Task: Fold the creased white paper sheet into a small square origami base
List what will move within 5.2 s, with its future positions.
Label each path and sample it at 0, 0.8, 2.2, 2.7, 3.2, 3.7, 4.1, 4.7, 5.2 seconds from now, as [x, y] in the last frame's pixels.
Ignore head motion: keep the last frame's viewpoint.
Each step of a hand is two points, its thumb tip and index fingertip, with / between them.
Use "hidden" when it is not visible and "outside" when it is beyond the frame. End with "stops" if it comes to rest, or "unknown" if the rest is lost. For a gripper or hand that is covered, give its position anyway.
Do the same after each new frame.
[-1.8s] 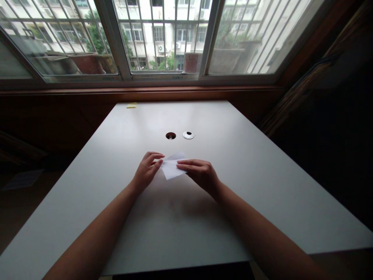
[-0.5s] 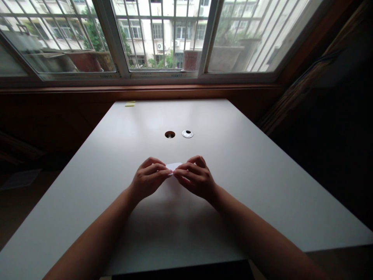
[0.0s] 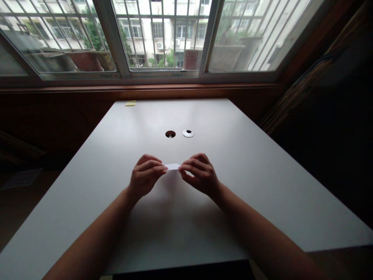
creased white origami paper: [173, 166] [172, 162] [173, 163] [174, 161] [174, 162] [173, 165] [172, 164] [173, 166] [164, 169]
left hand: [165, 172]/[169, 171] [156, 165]/[161, 162] [165, 169]/[169, 167] [159, 165]/[162, 165] [163, 168]/[164, 159] [165, 171]/[171, 168] [168, 174]/[174, 171] [161, 167]/[163, 166] [154, 159]/[153, 158]
right hand: [182, 171]/[180, 171] [191, 164]/[188, 163] [183, 173]/[178, 169] [190, 167]/[185, 164] [190, 167]/[185, 165] [185, 169]/[180, 167] [178, 175]/[174, 172] [187, 165]/[185, 165] [186, 167]/[183, 162]

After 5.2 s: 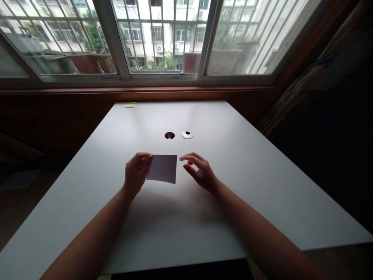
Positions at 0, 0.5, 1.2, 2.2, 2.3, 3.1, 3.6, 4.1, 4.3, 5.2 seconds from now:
creased white origami paper: [163, 169] [172, 170] [172, 169] [167, 168] [167, 168] [174, 166] [175, 159] [176, 157] [178, 156] [174, 172]
left hand: [153, 159]/[152, 158] [160, 159]/[161, 157] [161, 160]/[162, 158] [159, 160]/[159, 161] [160, 160]/[159, 161] [164, 164]/[163, 157] [171, 178]/[175, 173] [167, 172]/[170, 168] [167, 171]/[167, 159] [160, 162]/[163, 158]
right hand: [184, 166]/[181, 162] [182, 164]/[182, 170] [182, 162]/[183, 168] [181, 167]/[181, 169] [181, 166]/[181, 168] [182, 163]/[184, 168] [185, 157]/[185, 160] [183, 160]/[184, 159] [183, 162]/[182, 159] [183, 164]/[183, 152]

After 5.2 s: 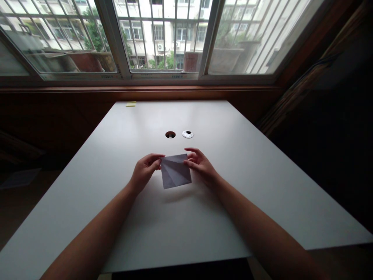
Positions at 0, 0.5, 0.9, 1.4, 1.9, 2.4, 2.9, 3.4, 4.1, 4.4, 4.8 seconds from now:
creased white origami paper: [175, 171] [176, 177] [179, 179] [180, 180] [173, 163] [175, 161] [178, 159] [179, 160] [179, 161] [180, 163] [180, 167]
left hand: [162, 161]/[165, 157] [165, 164]/[167, 159] [167, 166]/[168, 163] [168, 167]/[168, 165] [158, 157]/[158, 157] [159, 156]/[161, 154] [164, 162]/[166, 153] [165, 163]/[167, 153] [162, 160]/[167, 155] [164, 163]/[168, 156] [167, 168]/[170, 161]
right hand: [185, 163]/[185, 150] [182, 166]/[179, 161] [183, 165]/[180, 162] [183, 164]/[180, 163] [184, 165]/[184, 150] [188, 159]/[187, 149] [190, 155]/[189, 148] [191, 154]/[189, 148] [191, 154]/[189, 148] [191, 154]/[190, 148] [190, 157]/[187, 151]

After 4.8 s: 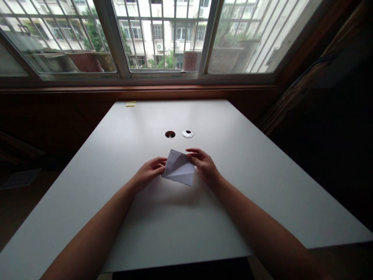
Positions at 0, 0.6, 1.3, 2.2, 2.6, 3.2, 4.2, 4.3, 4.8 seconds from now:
creased white origami paper: [180, 167] [170, 162] [168, 163] [169, 157] [173, 159] [171, 167] stops
left hand: [167, 168]/[170, 161] [165, 165]/[164, 166] [170, 170]/[169, 163] [170, 170]/[169, 163] [162, 167]/[165, 155] [168, 167]/[167, 157] [166, 165]/[165, 164] [166, 166]/[165, 164] [161, 162]/[160, 164]
right hand: [189, 157]/[187, 150] [179, 171]/[178, 157] [172, 184]/[169, 157] [177, 172]/[177, 153] [184, 162]/[183, 151] [182, 164]/[183, 165] [178, 165]/[181, 168] [177, 165]/[181, 169] [181, 161]/[182, 165]

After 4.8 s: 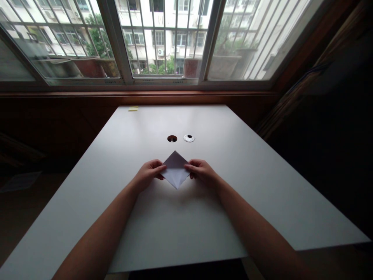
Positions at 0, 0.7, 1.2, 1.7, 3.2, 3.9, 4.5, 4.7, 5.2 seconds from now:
creased white origami paper: [175, 170] [173, 166] [173, 166] [173, 167] [173, 164] [172, 161] stops
left hand: [166, 166]/[165, 169] [162, 164]/[163, 158] [162, 166]/[163, 159] [161, 166]/[162, 160] [162, 162]/[162, 164] [161, 160]/[162, 162] stops

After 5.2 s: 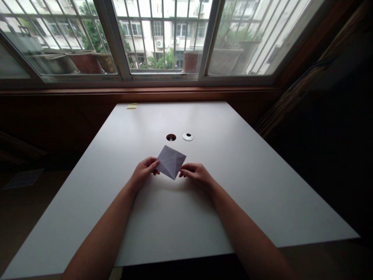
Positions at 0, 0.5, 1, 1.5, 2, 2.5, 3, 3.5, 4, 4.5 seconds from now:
left hand: [160, 162]/[161, 163] [162, 165]/[163, 164] [164, 167]/[163, 155] [172, 179]/[175, 163] [172, 177]/[174, 163] [157, 159]/[158, 160] [158, 157]/[161, 156] [161, 160]/[165, 158] [164, 164]/[168, 160] [166, 165]/[168, 162]
right hand: [181, 171]/[179, 172] [183, 168]/[181, 168] [183, 168]/[182, 168] [184, 166]/[183, 167] [183, 169]/[181, 168] [182, 168]/[182, 169] [179, 169]/[178, 157] [172, 175]/[176, 156] [169, 179]/[172, 157] [170, 178]/[171, 157]

